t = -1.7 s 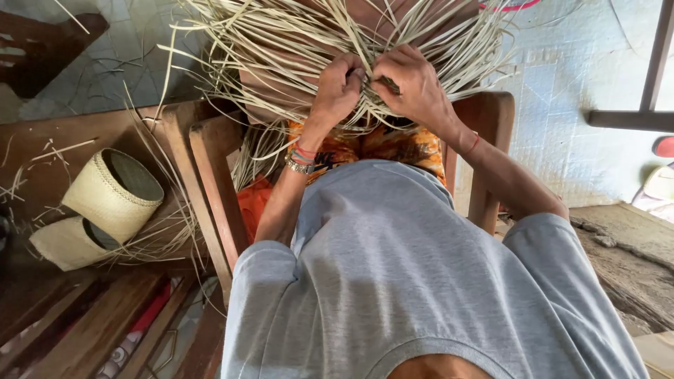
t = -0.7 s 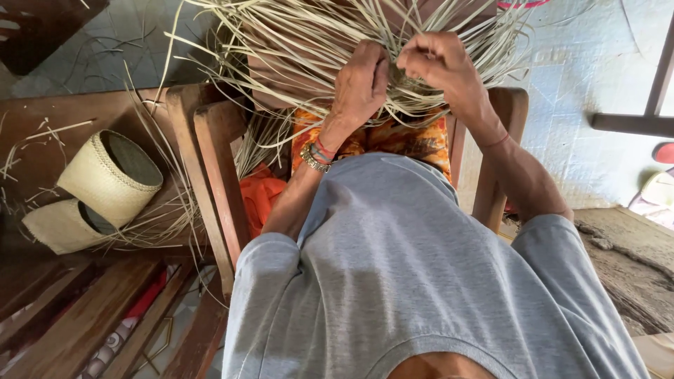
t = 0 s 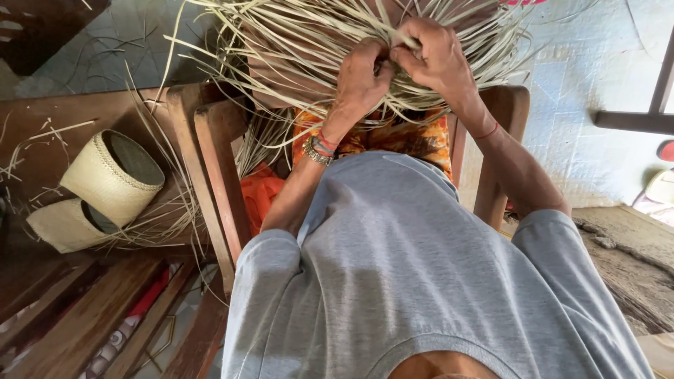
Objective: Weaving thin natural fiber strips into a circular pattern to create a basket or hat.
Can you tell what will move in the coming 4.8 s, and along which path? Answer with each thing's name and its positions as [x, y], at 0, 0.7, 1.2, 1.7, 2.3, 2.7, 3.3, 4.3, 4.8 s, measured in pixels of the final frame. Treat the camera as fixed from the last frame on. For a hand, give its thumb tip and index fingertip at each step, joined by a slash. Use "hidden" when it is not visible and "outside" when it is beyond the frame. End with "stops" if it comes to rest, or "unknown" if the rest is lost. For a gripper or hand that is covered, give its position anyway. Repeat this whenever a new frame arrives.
partly woven basket with loose fiber strips: [398, 61] [407, 60] [409, 61] [418, 59] [419, 57] [414, 61] [421, 47] [418, 29] [411, 23]
left hand: [383, 66]/[388, 62] [390, 65]/[389, 65] [392, 61]/[389, 66] [388, 67]/[397, 63] [402, 52]/[407, 63] [391, 69]/[381, 74] [406, 48]/[400, 56] [380, 10]/[379, 22] unknown
right hand: [395, 48]/[410, 52] [414, 68]/[428, 75] [412, 80]/[434, 91] [418, 53]/[422, 67] [421, 55]/[434, 45] [418, 73]/[427, 75] unknown

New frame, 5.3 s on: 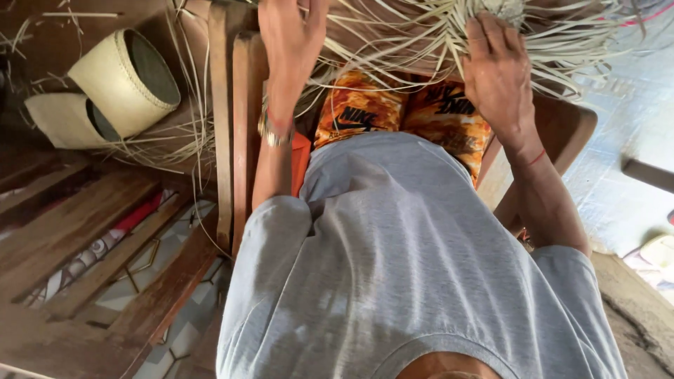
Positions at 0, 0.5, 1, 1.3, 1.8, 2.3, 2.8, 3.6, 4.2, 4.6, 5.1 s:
partly woven basket with loose fiber strips: [491, 13] [499, 11] [500, 18] [500, 14] [501, 12] [496, 9] [512, 0] stops
single long fiber strip: hidden hidden hidden hidden hidden [324, 68] [399, 74] [530, 56] [526, 33] outside outside
left hand: [315, 1]/[312, 15] [331, 89]/[319, 84] [326, 91]/[332, 91] [324, 96]/[327, 93] [337, 71]/[337, 76] [330, 78]/[331, 74] [390, 62]/[400, 56] [420, 90]/[420, 93] [395, 100]/[400, 99] [427, 42]/[434, 31] [536, 5]/[543, 2]
right hand: [459, 57]/[471, 19] [468, 54]/[481, 18] [467, 57]/[479, 21] [467, 56]/[478, 19] [468, 56]/[479, 21] [474, 52]/[483, 20] [408, 130]/[387, 105] outside outside unknown

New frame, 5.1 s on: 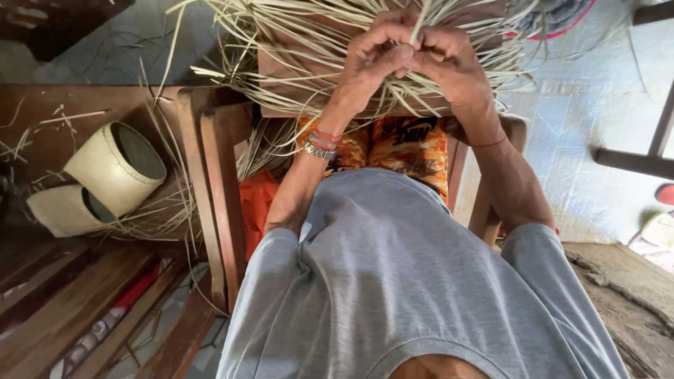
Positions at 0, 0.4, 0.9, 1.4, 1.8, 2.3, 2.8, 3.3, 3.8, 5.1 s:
partly woven basket with loose fiber strips: [396, 46] [396, 46] [396, 49] [396, 51] [400, 57] [398, 72] [406, 84] [403, 91] [406, 91] [415, 90]
left hand: [412, 52]/[416, 48] [409, 52]/[413, 55] [353, 19]/outside [382, 46]/[384, 52] [384, 56]/[387, 50] [381, 70]/[387, 73] [383, 78]/[392, 80] [385, 84]/[389, 84] [391, 83]/[397, 85] [405, 89]/[398, 96]
right hand: [400, 58]/[394, 57] [403, 58]/[401, 52] [418, 37]/[416, 45] [411, 40]/[411, 35] [400, 43]/[401, 42] [398, 79]/[403, 84] [411, 79]/[410, 85] [405, 95]/[403, 99] [409, 74]/[413, 68] unknown

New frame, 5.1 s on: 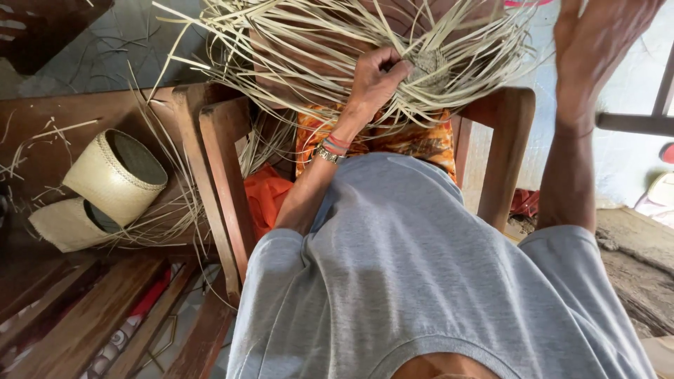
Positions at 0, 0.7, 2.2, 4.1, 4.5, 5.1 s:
partly woven basket with loose fiber strips: [421, 65] [417, 63] [432, 66] [451, 32] [442, 16] [439, 17]
left hand: [411, 65]/[404, 73] [413, 66]/[407, 74] [419, 63]/[408, 74] outside outside outside

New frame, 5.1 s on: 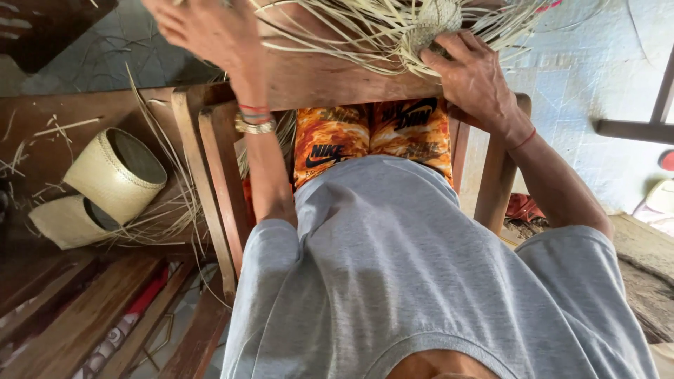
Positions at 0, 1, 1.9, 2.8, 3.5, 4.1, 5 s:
partly woven basket with loose fiber strips: [432, 27] [426, 25] [407, 21] [408, 20] [420, 31] [412, 34] [415, 43]
left hand: outside [397, 23]/[385, 36] [374, 39]/outside [378, 34]/outside [392, 43]/[395, 41] [393, 46]/[395, 49] [392, 53]/[392, 54]
right hand: [452, 56]/[426, 50] [410, 73]/[424, 44] [414, 29]/[400, 18] [414, 30]/[406, 22] [423, 45]/[417, 37] [398, 49]/[403, 48] [410, 57]/[416, 59]

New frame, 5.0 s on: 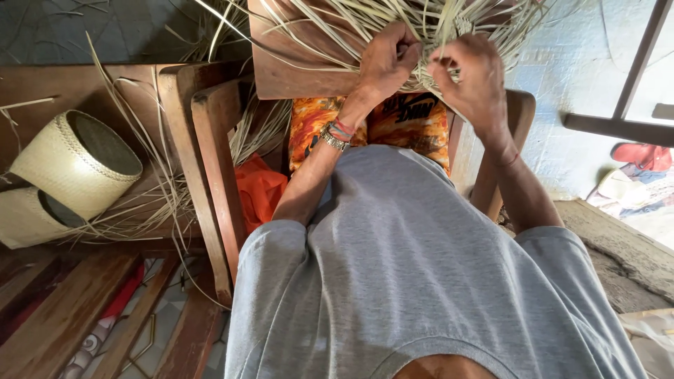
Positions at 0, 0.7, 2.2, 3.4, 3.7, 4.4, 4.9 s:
partly woven basket with loose fiber strips: [438, 42] [434, 46] [429, 47] [432, 55] [430, 56] [432, 55] [437, 50]
left hand: [412, 51]/[413, 52] [410, 56]/[407, 57] [410, 53]/[418, 55] [419, 52]/[415, 59] [409, 69]/[413, 66] [427, 54]/[421, 63] [423, 54]/[424, 47]
right hand: [430, 56]/[437, 59] [428, 66]/[432, 65] [428, 52]/[433, 60] [430, 67]/[436, 71] [431, 61]/[445, 43] [434, 47]/[435, 51] [437, 46]/[457, 32]

